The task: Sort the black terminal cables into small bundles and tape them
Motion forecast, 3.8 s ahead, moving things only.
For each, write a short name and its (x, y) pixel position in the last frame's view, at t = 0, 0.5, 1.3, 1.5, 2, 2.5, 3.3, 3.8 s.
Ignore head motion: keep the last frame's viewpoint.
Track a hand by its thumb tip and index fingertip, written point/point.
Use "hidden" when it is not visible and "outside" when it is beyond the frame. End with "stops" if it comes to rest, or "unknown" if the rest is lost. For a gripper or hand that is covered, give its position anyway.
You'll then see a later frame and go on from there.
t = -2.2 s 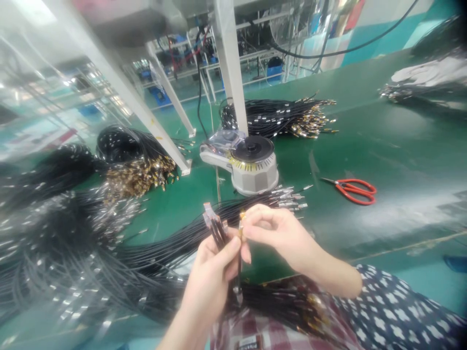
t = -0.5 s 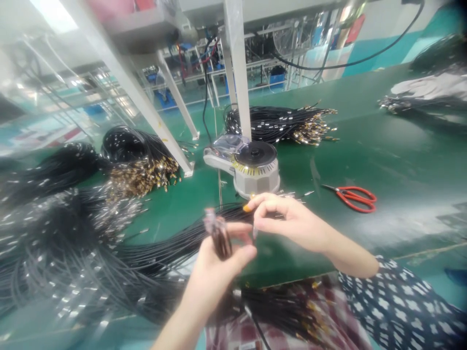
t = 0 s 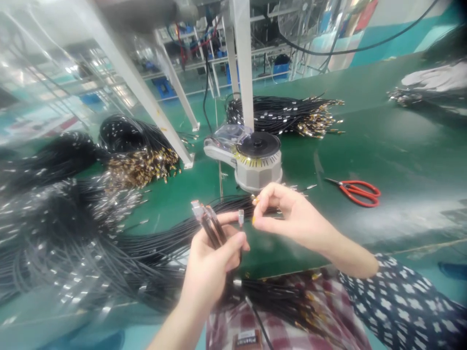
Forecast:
bundle of black terminal cables: (217, 238) (220, 239) (219, 245) (214, 242) (209, 238) (208, 239) (214, 237) (216, 239)
yellow tape strips: (254, 220) (249, 224) (247, 229) (244, 225) hidden hidden (235, 225) hidden
left hand: (247, 233)/(240, 219) (252, 237)/(247, 222) (245, 233)/(245, 225) (240, 226)/(241, 229) (233, 224)/(232, 224) (232, 225)/(230, 222) (237, 229)/(236, 237) (242, 235)/(240, 243)
right hand: (254, 224)/(265, 213) (255, 227)/(261, 214) (254, 229)/(257, 216) (251, 225)/(255, 217) (243, 228)/(245, 233) (242, 227)/(246, 236) (235, 224)/(240, 233) (234, 231)/(240, 235)

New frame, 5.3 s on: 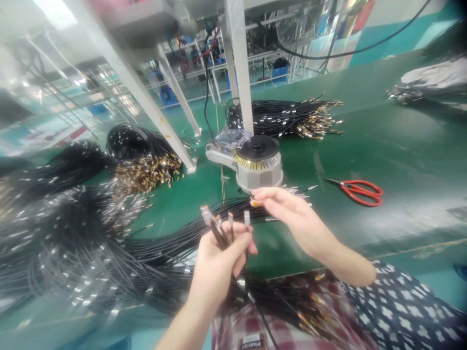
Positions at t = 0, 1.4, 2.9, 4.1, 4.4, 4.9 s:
bundle of black terminal cables: (223, 241) (229, 244) (228, 236) (228, 233) (230, 231) (223, 228)
yellow tape strips: (255, 203) (259, 230) (250, 225) hidden hidden hidden
left hand: (253, 232)/(252, 234) (258, 240)/(257, 228) (253, 231)/(242, 231) (253, 230)/(254, 238) (254, 230)/(256, 228) (242, 217)/(249, 221)
right hand: (263, 205)/(257, 204) (265, 229)/(256, 215) (254, 224)/(258, 232) (246, 230)/(251, 230) (257, 209)/(252, 214) (252, 205)/(256, 215)

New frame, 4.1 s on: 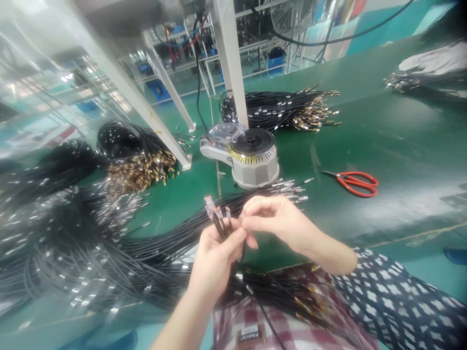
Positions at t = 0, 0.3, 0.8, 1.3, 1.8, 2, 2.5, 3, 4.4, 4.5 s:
bundle of black terminal cables: (223, 229) (225, 227) (217, 225) (228, 227) (224, 223) (224, 224) hidden hidden (236, 227) (237, 228)
yellow tape strips: hidden hidden hidden hidden (248, 160) (254, 157) (250, 151) (262, 196) (262, 202) (262, 202)
left hand: (248, 226)/(249, 234) (249, 226)/(251, 224) (236, 213)/(244, 216) (252, 220)/(248, 228) (249, 215)/(244, 226) (247, 216)/(243, 228) unknown
right hand: (240, 226)/(246, 225) (252, 204)/(246, 209) (246, 200)/(250, 211) (244, 207)/(247, 214) (248, 157)/(253, 166) (252, 153)/(254, 158) (241, 154)/(252, 154) (259, 176)/(259, 201) (261, 216)/(266, 222) (259, 219)/(264, 224)

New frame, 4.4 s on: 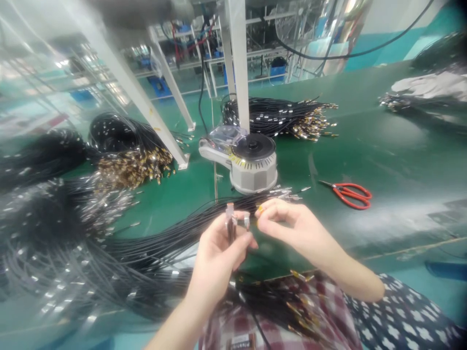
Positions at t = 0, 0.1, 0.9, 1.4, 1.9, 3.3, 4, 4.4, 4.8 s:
bundle of black terminal cables: (232, 233) (234, 234) (235, 238) (230, 232) (227, 232) (233, 235) (221, 238) stops
yellow tape strips: (260, 209) (261, 209) (258, 212) (256, 212) (249, 224) (244, 196) (254, 197) (261, 233) (259, 230)
left hand: (252, 231)/(246, 218) (253, 232)/(247, 218) (257, 235)/(252, 220) (250, 224)/(252, 219) (252, 232)/(245, 235) (256, 233)/(251, 234) (251, 231)/(246, 235) (253, 233)/(248, 229) (251, 231)/(246, 241)
right hand: (259, 224)/(263, 230) (257, 227)/(262, 232) (255, 228)/(261, 233) (255, 227)/(260, 235) (253, 225)/(255, 233) (246, 217)/(239, 216) (265, 199)/(259, 203) (263, 207)/(260, 222) (257, 212)/(253, 221)

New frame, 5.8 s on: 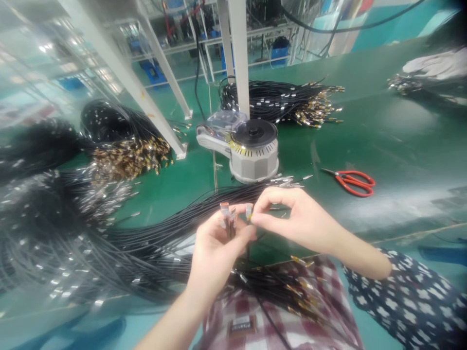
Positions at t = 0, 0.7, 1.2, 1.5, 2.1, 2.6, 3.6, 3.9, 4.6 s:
bundle of black terminal cables: (231, 228) (231, 234) (233, 230) (224, 226) (223, 226) (228, 224) (224, 220) (216, 217) (214, 217)
left hand: (256, 226)/(250, 211) (256, 227)/(250, 210) (254, 222)/(245, 219) (250, 222)/(239, 225) (246, 220)/(246, 224) (252, 224)/(243, 227) (246, 213)/(253, 217) (239, 211)/(244, 212) (236, 209)/(237, 210)
right hand: (255, 219)/(258, 226) (254, 219)/(258, 225) (253, 219)/(258, 226) (255, 205)/(247, 208) (247, 212)/(253, 224) (249, 213)/(254, 223) (240, 199)/(247, 209) (241, 197)/(250, 208) (239, 166)/(240, 173)

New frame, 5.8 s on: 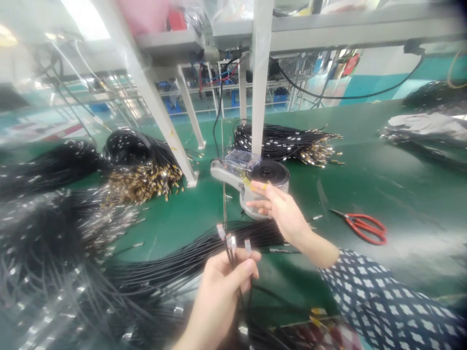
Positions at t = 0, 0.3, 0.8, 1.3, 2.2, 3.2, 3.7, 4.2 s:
bundle of black terminal cables: (233, 261) (234, 260) (233, 260) (245, 269) (241, 272) (248, 277) (247, 278) (242, 275)
yellow tape strips: (249, 183) (248, 183) (271, 230) (275, 263) (268, 253) (270, 259) (268, 265) (269, 252)
left hand: (258, 260)/(258, 261) (258, 260)/(259, 260) (255, 256)/(252, 257) (269, 264)/(262, 259) (269, 266)/(264, 267) (273, 274)/(267, 251) (272, 272)/(268, 251) (261, 262)/(261, 263)
right hand: (264, 186)/(252, 185) (265, 186)/(254, 185) (277, 205)/(265, 223) (270, 252)/(275, 288) (269, 268)/(268, 268) (271, 266)/(273, 274) stops

